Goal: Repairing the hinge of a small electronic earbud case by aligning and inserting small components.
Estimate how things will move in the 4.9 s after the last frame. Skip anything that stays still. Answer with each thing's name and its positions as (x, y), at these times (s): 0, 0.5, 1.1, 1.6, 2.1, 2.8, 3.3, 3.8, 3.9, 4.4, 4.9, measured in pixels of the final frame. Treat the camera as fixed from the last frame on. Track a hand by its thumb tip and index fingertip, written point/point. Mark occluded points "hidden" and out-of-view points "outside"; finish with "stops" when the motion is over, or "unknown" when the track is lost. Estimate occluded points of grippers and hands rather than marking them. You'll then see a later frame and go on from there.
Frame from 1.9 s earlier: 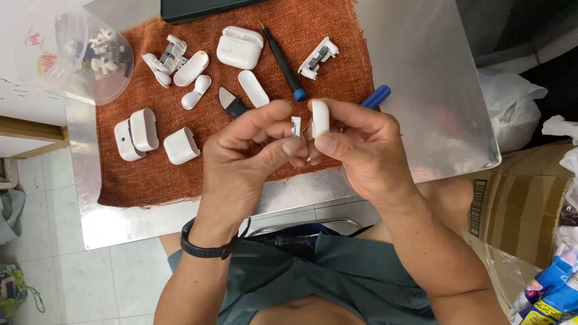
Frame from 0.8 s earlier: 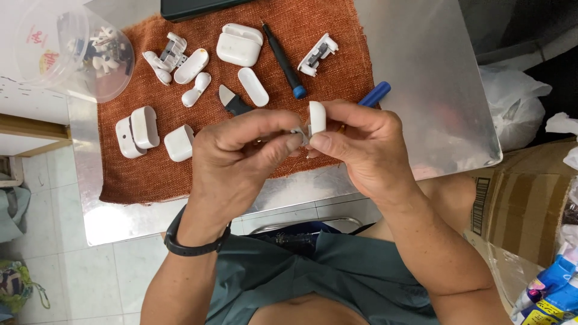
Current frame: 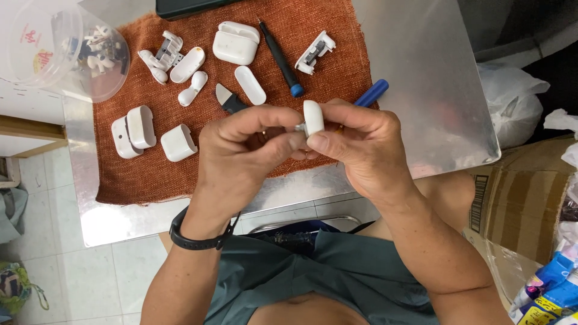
white earbud case lid: (313, 117) (314, 118) (316, 122) (331, 111) (314, 123) (318, 126) (321, 126) (327, 128) (326, 127) (326, 124) (325, 122)
small white and metal hinge piece: (300, 128) (293, 133) (292, 129) (297, 132) (303, 137) (309, 138) (309, 138) (313, 142) (313, 143) (313, 142) (312, 135)
left hand: (302, 141)/(302, 120) (290, 141)/(293, 123) (285, 132)/(285, 99) (298, 132)/(296, 113) (303, 149)/(306, 126) (308, 149)/(311, 133) (307, 151)/(309, 131) (308, 155)/(305, 120) (309, 155)/(315, 129) (307, 151)/(314, 132) (308, 146)/(309, 124)
right hand: (311, 141)/(308, 110) (309, 141)/(305, 111) (310, 146)/(309, 111) (330, 127)/(315, 106) (312, 150)/(315, 113) (318, 148)/(309, 128) (317, 149)/(310, 121) (319, 150)/(320, 115) (318, 151)/(317, 114) stops

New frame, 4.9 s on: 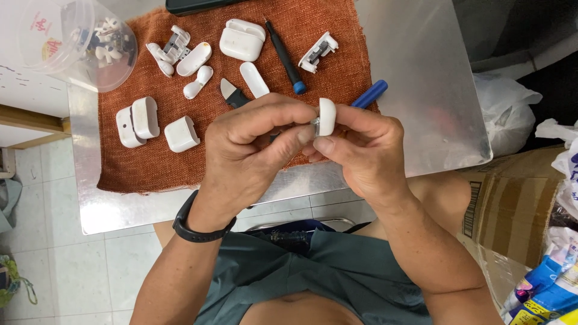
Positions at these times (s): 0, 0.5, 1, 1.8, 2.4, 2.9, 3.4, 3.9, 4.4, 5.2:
white earbud case lid: (327, 116) (330, 112) (331, 111) (334, 106) (364, 91) (359, 92) (347, 96) (343, 96) stops
small white and metal hinge piece: (316, 125) (320, 122) (321, 119) (323, 117) (351, 104) (346, 103) (333, 106) stops
thin metal hinge pin: hidden hidden hidden hidden (303, 122) (315, 104) (332, 78) (339, 84) (337, 85) (337, 89)
left hand: (311, 136)/(314, 114) (314, 136)/(318, 110) (318, 133)/(321, 112) (316, 127)/(319, 106) (290, 113)/(304, 110) (295, 122)/(303, 127) (320, 78)/(322, 59) (333, 80)/(332, 7) (329, 82)/(326, 8) (329, 91)/(324, 25)
right hand: (317, 141)/(317, 106) (319, 137)/(323, 104) (321, 136)/(327, 101) (325, 132)/(327, 96) (350, 120)/(348, 98) (345, 118)/(353, 82) (334, 121)/(343, 86) (330, 122)/(340, 86) stops

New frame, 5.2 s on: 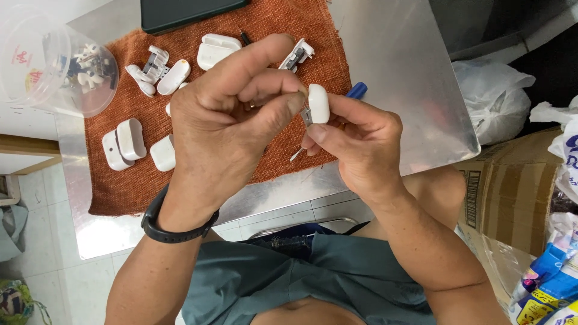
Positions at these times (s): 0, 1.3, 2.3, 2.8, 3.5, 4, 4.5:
small white and metal hinge piece: (306, 116) (292, 137) stops
thin metal hinge pin: (306, 100) (298, 94) (302, 101) (305, 106) (304, 105) (293, 94) hidden
left hand: (300, 102)/(284, 38) (287, 86)/(283, 62) (294, 105)/(283, 55) (297, 111)/(284, 56) (296, 112)/(286, 57) (294, 102)/(290, 84) (294, 102)/(293, 85)

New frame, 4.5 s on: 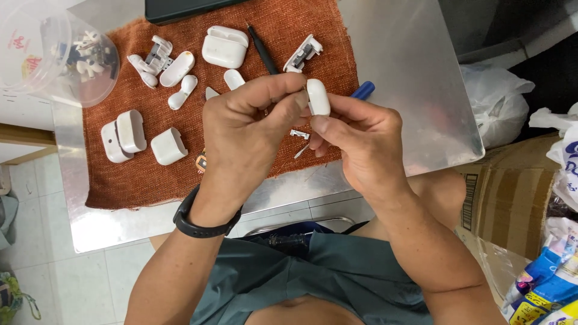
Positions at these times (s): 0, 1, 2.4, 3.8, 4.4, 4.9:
white earbud case lid: (318, 97) (344, 84) (318, 101) (317, 102) (309, 106) (311, 104)
small white and metal hinge piece: (300, 134) hidden (297, 113) (286, 110) (299, 115) (300, 114)
left hand: (303, 98)/(302, 81) (300, 135)/(300, 140) (287, 112)/(296, 87) (285, 120)/(290, 104) (288, 116)/(296, 102) (289, 113)/(297, 103)
right hand: (315, 121)/(314, 94) (340, 106)/(333, 90) (318, 125)/(310, 102) (315, 127)/(314, 99) (308, 128)/(307, 102) (310, 127)/(308, 102)

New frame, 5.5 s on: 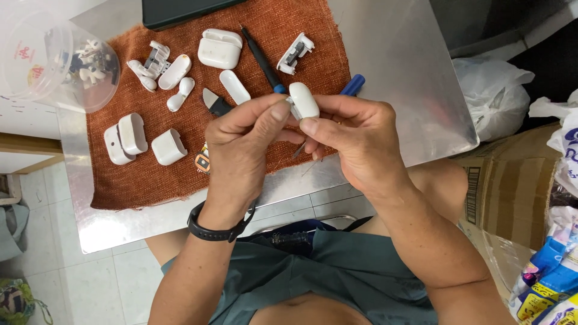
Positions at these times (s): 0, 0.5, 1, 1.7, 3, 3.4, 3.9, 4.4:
white earbud case lid: (304, 100) (306, 99) (304, 101) (305, 101) (300, 104) (302, 106) (292, 116) (299, 99)
small white and metal hinge piece: (294, 108) (292, 107) (292, 110) (295, 111) (290, 114) (289, 118) (282, 131) (285, 112)
left hand: (281, 110)/(290, 97) (280, 107)/(288, 96) (280, 109)/(291, 100) (283, 107)/(292, 98) (288, 115)/(287, 102) (287, 122)/(286, 100) (282, 117)/(287, 99) (283, 92)/(288, 85)
right hand: (304, 122)/(302, 98) (306, 122)/(304, 98) (305, 122)/(303, 99) (305, 123)/(303, 100) (300, 125)/(293, 114) (300, 128)/(295, 112) (297, 136)/(289, 125) (311, 106)/(304, 81)

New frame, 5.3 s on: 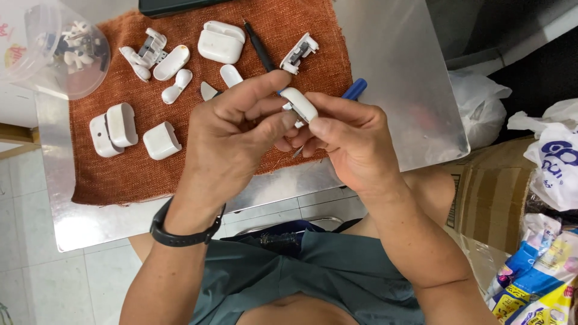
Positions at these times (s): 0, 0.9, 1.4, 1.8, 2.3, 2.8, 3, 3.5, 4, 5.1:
left hand: (292, 119)/(291, 76) (291, 119)/(276, 68) (289, 114)/(278, 66) (288, 112)/(283, 88) (291, 111)/(285, 86) (289, 111)/(286, 91) (290, 112)/(286, 91) (289, 117)/(287, 96) (292, 120)/(284, 94) (295, 122)/(287, 88)
right hand: (314, 124)/(303, 95) (308, 125)/(305, 92) (308, 125)/(302, 93) (310, 124)/(304, 92) (313, 121)/(303, 93) (311, 123)/(304, 93) (312, 124)/(308, 94) (309, 128)/(311, 94) (309, 127)/(312, 91) (313, 127)/(315, 90)

